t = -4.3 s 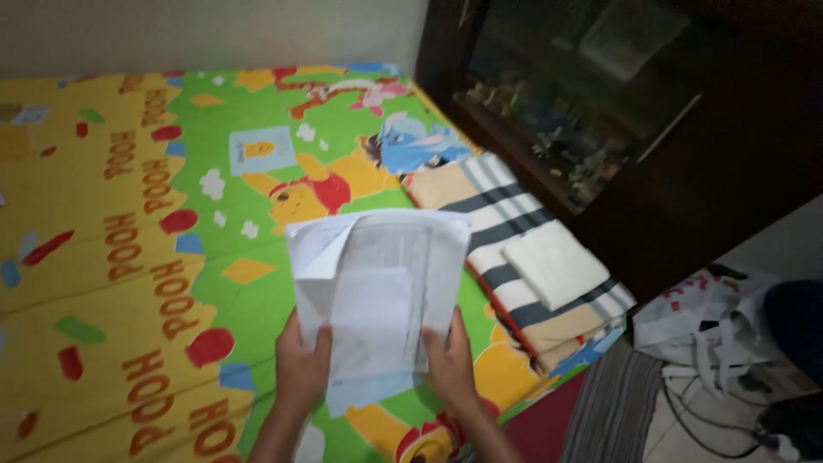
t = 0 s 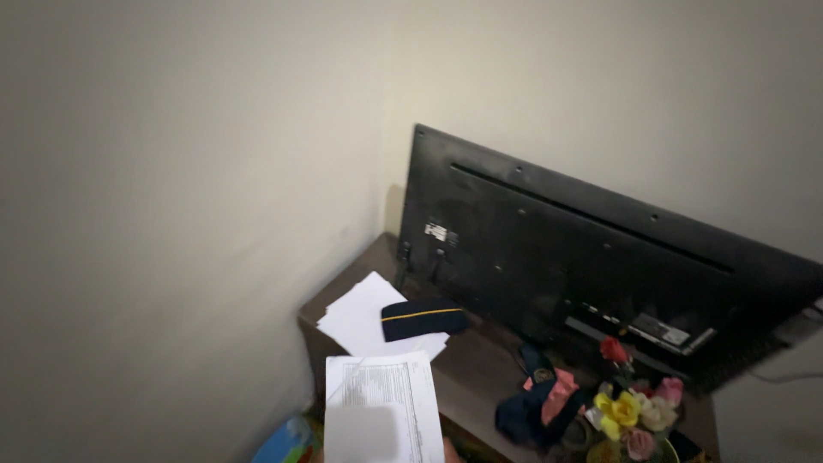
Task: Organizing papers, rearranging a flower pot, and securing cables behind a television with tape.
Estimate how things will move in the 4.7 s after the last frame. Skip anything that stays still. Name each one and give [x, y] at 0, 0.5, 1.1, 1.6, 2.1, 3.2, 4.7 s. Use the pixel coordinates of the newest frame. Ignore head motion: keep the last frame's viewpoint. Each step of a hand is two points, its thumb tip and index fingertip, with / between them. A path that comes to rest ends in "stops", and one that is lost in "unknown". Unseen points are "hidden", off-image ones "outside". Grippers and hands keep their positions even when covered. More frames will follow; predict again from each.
stack of printed forms: hidden hidden [456, 383] [460, 385] [461, 362] stops
navy cap with yellow stripe: [422, 318] [422, 318] [422, 318] [422, 318] [415, 309] [430, 298] [554, 362]

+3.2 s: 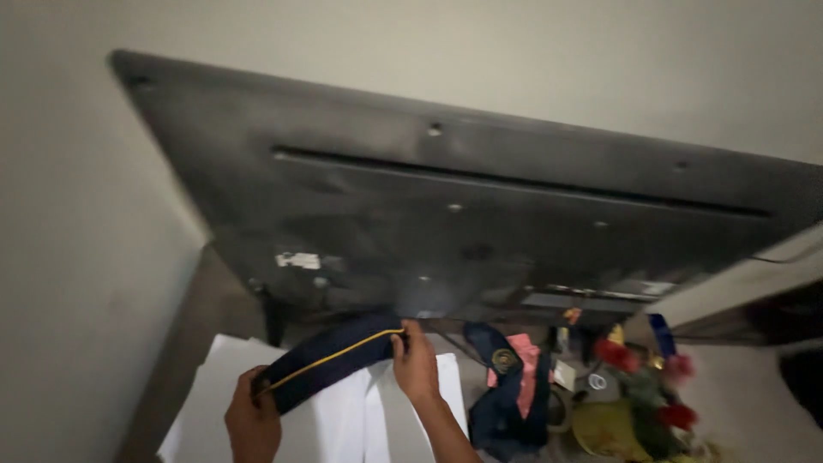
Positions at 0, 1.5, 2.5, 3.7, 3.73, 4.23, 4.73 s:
navy cap with yellow stripe: [332, 360] [512, 355] [500, 348] stops
stack of blank white sheets: [225, 405] [225, 405] [238, 405] [230, 415] [232, 414] [243, 380] [245, 383]
left hand: [265, 383]/[266, 371] [492, 373]/[493, 344] [259, 461]/[240, 456] [194, 420]/[187, 404] [196, 416]/[189, 401] [201, 402]/[197, 386] [212, 408]/[209, 389]
right hand: [396, 338]/[404, 324] [511, 361]/[522, 336] [297, 373]/[298, 337] [289, 399]/[291, 373] [289, 395]/[294, 361] [302, 374]/[319, 357] [304, 378]/[319, 360]

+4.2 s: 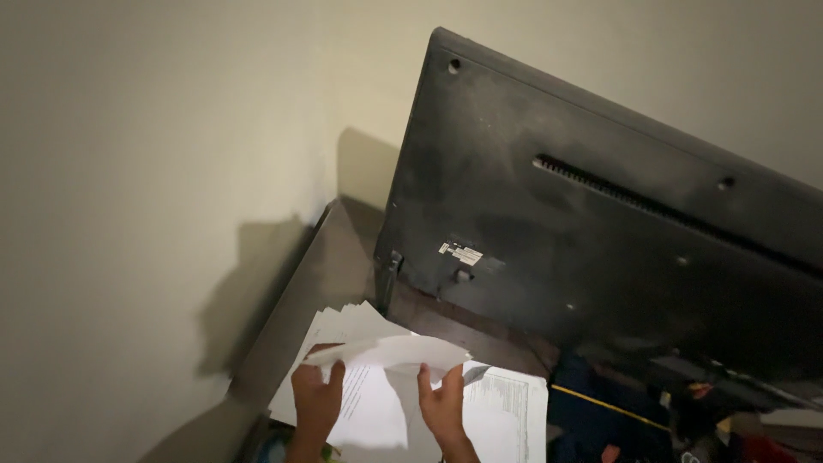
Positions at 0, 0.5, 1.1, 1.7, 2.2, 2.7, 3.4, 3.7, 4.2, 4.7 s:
stack of blank white sheets: [386, 358] [395, 364] [420, 393] outside [488, 447] [499, 436] [502, 441] [501, 437] [484, 433] [499, 423]
left hand: [343, 364]/[342, 349] [353, 373]/[355, 355] [374, 380]/[369, 360] outside/[430, 440] [459, 436]/[450, 421] [473, 421]/[456, 377] [483, 420]/[480, 377] [472, 433]/[478, 393] [458, 461]/[430, 439] [495, 436]/[488, 395]
right hand: [422, 367]/[438, 355] [433, 374]/[452, 362] [472, 384]/[493, 364] unknown

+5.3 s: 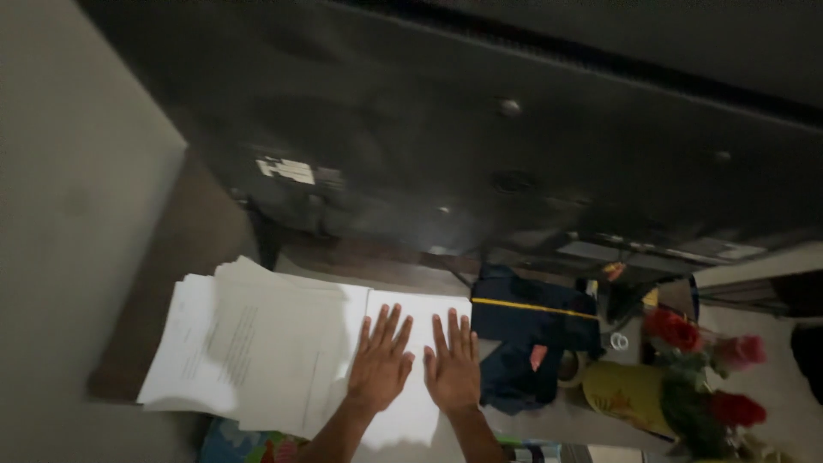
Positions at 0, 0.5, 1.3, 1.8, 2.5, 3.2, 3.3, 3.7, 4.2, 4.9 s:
stack of typed pages: [255, 347] [241, 344] [225, 355] [200, 325] [225, 278] [247, 321] [242, 333] [245, 323] [243, 331] [273, 370]
left hand: [410, 354]/[406, 316] [238, 396]/[222, 408] [227, 404]/[193, 407] [142, 380]/[131, 368] [165, 312]/[154, 304] [180, 329]/[164, 320] [186, 336]/[161, 317] [175, 324]/[160, 311] [184, 353]/[178, 334] [215, 380]/[205, 361]
right hand: [427, 348]/[438, 315] [322, 302]/[323, 269] [272, 322]/[272, 300] [246, 316]/[261, 287] [275, 301]/[290, 282] [286, 326]/[300, 309] [283, 328]/[290, 314] [287, 325]/[302, 304] [277, 341]/[298, 312] [310, 368]/[331, 336]

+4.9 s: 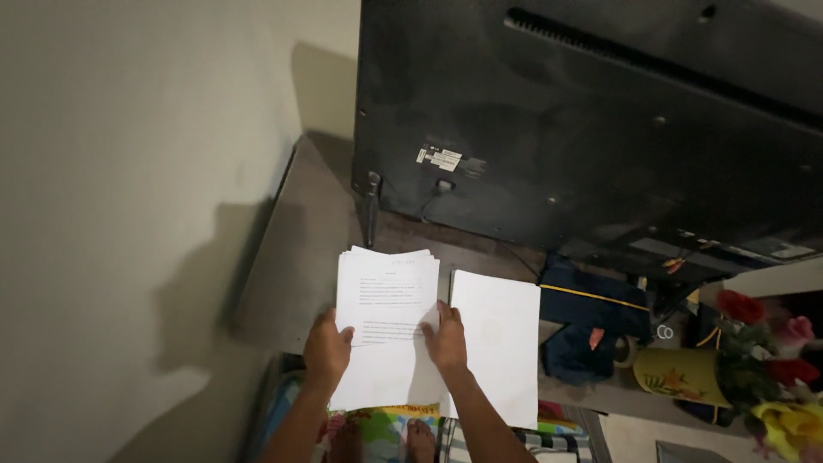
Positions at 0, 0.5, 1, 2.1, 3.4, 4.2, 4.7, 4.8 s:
left hand: [351, 329]/[341, 314] [352, 333]/[335, 307] [352, 330]/[335, 307] [346, 380]/[340, 386] [374, 357]/[375, 331] [345, 347]/[309, 328] [342, 340]/[303, 337] [344, 341]/[308, 338]
right hand: [424, 326]/[438, 301] [398, 369]/[398, 339] [404, 435]/[402, 433] [422, 431]/[425, 429] [377, 362]/[381, 329] [407, 341]/[437, 309] [406, 339]/[426, 320] [399, 336]/[422, 315]

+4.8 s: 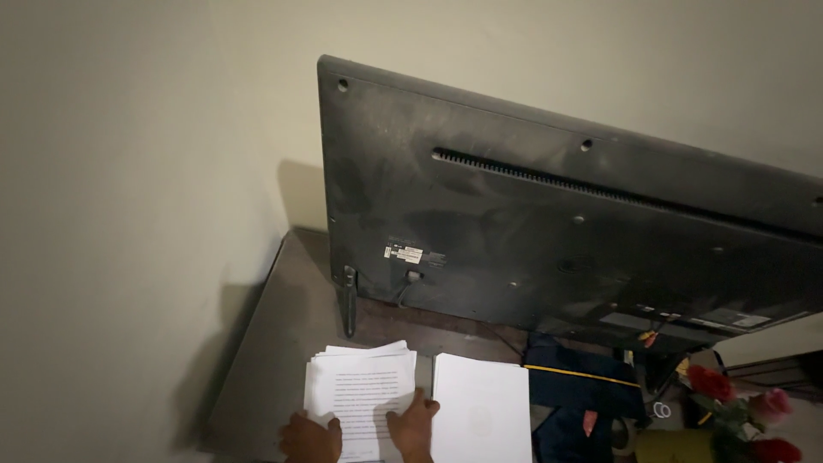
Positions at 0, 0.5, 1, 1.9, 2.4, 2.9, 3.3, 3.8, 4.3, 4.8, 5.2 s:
stack of typed pages: [363, 409] [361, 409] [371, 392] [361, 434] [367, 425] [365, 358] [369, 377] [360, 383] [356, 398] [352, 401] [360, 409]
left hand: [336, 423]/[300, 421] [334, 419]/[299, 413] [326, 388]/[319, 384] [294, 412]/[227, 389] [298, 416]/[300, 405] [305, 373]/[298, 365] [311, 381]/[295, 374] [301, 386]/[287, 364] [294, 395]/[281, 367] [320, 412]/[324, 369] [335, 405]/[352, 377]
right hand: [391, 416]/[414, 392] [399, 407]/[411, 381] [421, 385]/[433, 355] [430, 441]/[414, 422] [442, 408]/[452, 382] [433, 378]/[447, 355] [426, 388]/[443, 369] [423, 384]/[443, 365] [424, 407]/[422, 378] [434, 414]/[418, 386] [443, 425]/[416, 406]

